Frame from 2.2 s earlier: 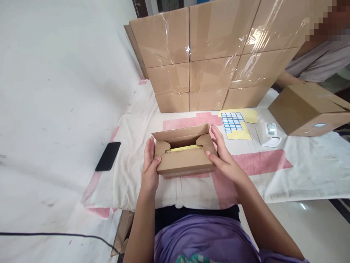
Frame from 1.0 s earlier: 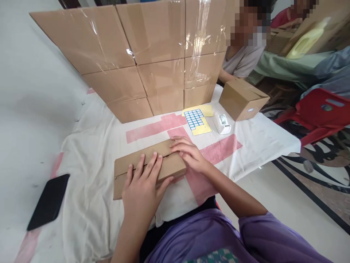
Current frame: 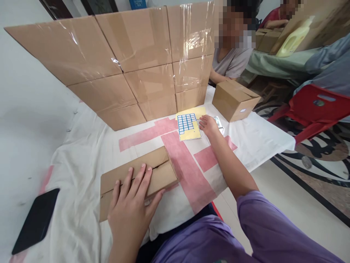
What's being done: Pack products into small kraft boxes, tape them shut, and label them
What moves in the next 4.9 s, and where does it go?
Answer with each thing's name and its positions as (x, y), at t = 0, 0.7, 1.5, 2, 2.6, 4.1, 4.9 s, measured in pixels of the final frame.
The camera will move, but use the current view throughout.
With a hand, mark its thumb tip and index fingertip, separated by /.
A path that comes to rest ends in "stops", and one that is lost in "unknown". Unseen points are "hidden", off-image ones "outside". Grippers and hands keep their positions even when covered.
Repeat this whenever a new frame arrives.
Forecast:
small kraft box with yellow product: (138, 181) (138, 173) (127, 166) (127, 166) (127, 166) (136, 165) (125, 168)
sheet of blue-bordered labels: (189, 126) (180, 128) (192, 144) (184, 140) (185, 133) (189, 134) (189, 133)
small blue-bordered label sticker: hidden hidden (185, 129) (176, 133) (185, 142) (193, 130) (192, 131)
left hand: (158, 188)/(150, 166) (154, 179)/(151, 161) (185, 133)/(186, 127) (175, 133)/(181, 136) (183, 140)/(182, 143) (132, 163)/(131, 151) (153, 169)/(156, 163)
right hand: (202, 117)/(203, 117) (186, 122)/(188, 124) (189, 131)/(187, 136) (189, 130)/(190, 134) (184, 129)/(189, 143) (192, 128)/(193, 133) (221, 124)/(223, 125)

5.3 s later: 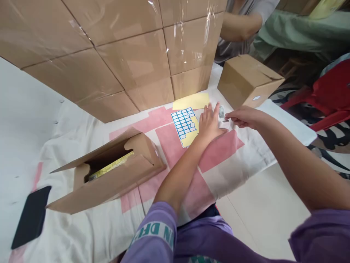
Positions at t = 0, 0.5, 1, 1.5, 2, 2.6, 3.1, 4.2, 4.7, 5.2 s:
small kraft box with yellow product: (108, 174) (108, 174) (108, 174) (108, 174) (108, 174) (101, 181) (108, 179) (114, 175) stops
strip of clear tape: hidden (229, 123) (229, 134) (206, 146) (150, 193) (28, 245) (63, 195) (88, 178) (85, 182) (86, 181)
left hand: (227, 131)/(220, 104) (229, 127)/(220, 101) (226, 127)/(220, 102) (202, 144)/(199, 137) (149, 197)/(143, 188) (40, 236)/(19, 246) (57, 192)/(48, 188) (88, 177)/(76, 162) (81, 182)/(64, 164) (85, 182)/(76, 164)
right hand: (223, 118)/(229, 117) (227, 117)/(241, 116) (226, 138)/(236, 142) (209, 152)/(211, 161) (152, 209)/(159, 216) (106, 185)/(105, 143) (114, 173)/(103, 172) stops

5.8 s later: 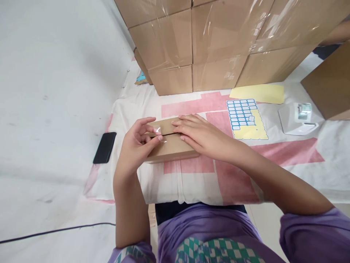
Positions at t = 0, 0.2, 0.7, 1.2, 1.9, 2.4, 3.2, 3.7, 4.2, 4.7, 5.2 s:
small kraft box with yellow product: (170, 140) (170, 141) (170, 140) (170, 140) (170, 140) (169, 140) (168, 139) (160, 140) (156, 143) (154, 140) (155, 140)
strip of clear tape: (161, 135) (161, 135) (161, 132) (161, 134) (163, 136) (163, 136) (162, 135) (162, 134) (157, 135) (154, 132) (154, 132)
left hand: (163, 136)/(156, 120) (164, 137)/(158, 120) (165, 139)/(160, 119) (163, 135)/(158, 118) (163, 130)/(163, 122) (165, 127)/(164, 122) (175, 156)/(167, 133) (167, 152)/(167, 140) (163, 156)/(158, 150) (166, 158)/(161, 153) (165, 156)/(162, 151)
right hand: (181, 136)/(171, 135) (181, 136)/(171, 135) (181, 137)/(170, 135) (181, 136)/(171, 136) (181, 136)/(171, 137) (181, 136)/(172, 137) (181, 136)/(172, 135) (180, 136)/(172, 134) (247, 109)/(241, 109) (249, 122)/(250, 119) (251, 121)/(251, 120)

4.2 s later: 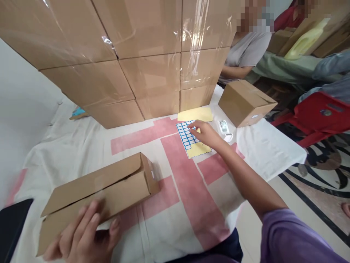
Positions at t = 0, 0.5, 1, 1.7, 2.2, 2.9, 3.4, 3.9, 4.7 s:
small kraft box with yellow product: (101, 196) (100, 192) (101, 191) (103, 188) (103, 187) (106, 186) (106, 182) stops
small blue-bordered label sticker: (196, 137) (197, 136) (197, 136) (198, 134) (195, 136) (155, 171) (150, 170) stops
strip of clear tape: (100, 186) (95, 183) (95, 183) (96, 178) (97, 180) (96, 182) (92, 180) (94, 180) (91, 181)
left hand: (116, 208)/(100, 211) (120, 208)/(107, 211) (120, 205)/(107, 208) (122, 204)/(109, 203) (121, 201)/(108, 204) (124, 202)/(112, 202) (121, 204)/(104, 203) (121, 206)/(104, 203) (120, 205)/(98, 205)
right hand: (189, 132)/(185, 132) (196, 138)/(196, 136) (198, 138)/(197, 137) (201, 133)/(197, 134) (196, 136)/(196, 136) (156, 171)/(159, 166) (150, 172)/(153, 168) stops

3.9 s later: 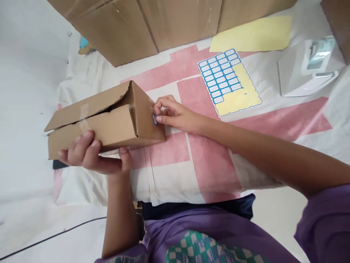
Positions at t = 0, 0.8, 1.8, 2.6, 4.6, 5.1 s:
small kraft box with yellow product: (105, 122) (105, 122) (105, 127) (96, 128) hidden hidden
small blue-bordered label sticker: (155, 119) (154, 119) (154, 130) (150, 138) hidden hidden
blue snack bag: (84, 45) (84, 45) (84, 45) (84, 45) (80, 45) (12, 23)
left hand: (124, 151)/(100, 144) (125, 150)/(99, 145) (120, 155)/(90, 151) (124, 154)/(101, 143) (60, 25)/(70, 32) (43, 41)/(46, 37)
right hand: (156, 120)/(158, 117) (154, 122)/(159, 117) (152, 127)/(146, 111) (144, 157)/(143, 107) (26, 17)/outside (11, 13)/(10, 14)

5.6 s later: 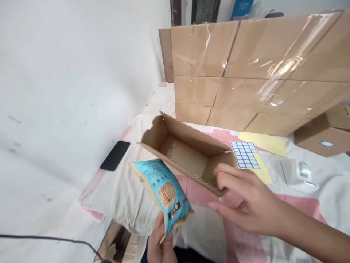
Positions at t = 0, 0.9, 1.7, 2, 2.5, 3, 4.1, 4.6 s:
small kraft box for blue snack bag: (189, 153) (248, 207) (235, 187) (238, 192) (234, 192) (234, 186) stops
blue snack bag: (164, 191) (268, 234) (236, 215) (226, 208) (226, 208) hidden hidden hidden
left hand: (170, 227)/(173, 218) (194, 255)/(193, 196) (207, 182)/(203, 169) (200, 194)/(205, 189) (204, 204)/(212, 193) (200, 177)/(192, 154) (235, 197)/(234, 173) (234, 196)/(231, 171)
right hand: (212, 198)/(226, 199) outside (310, 192)/(297, 180) (302, 202)/(279, 182) (276, 205)/(261, 207) (258, 189)/(282, 165) (256, 184)/(244, 172) (257, 190)/(245, 175)

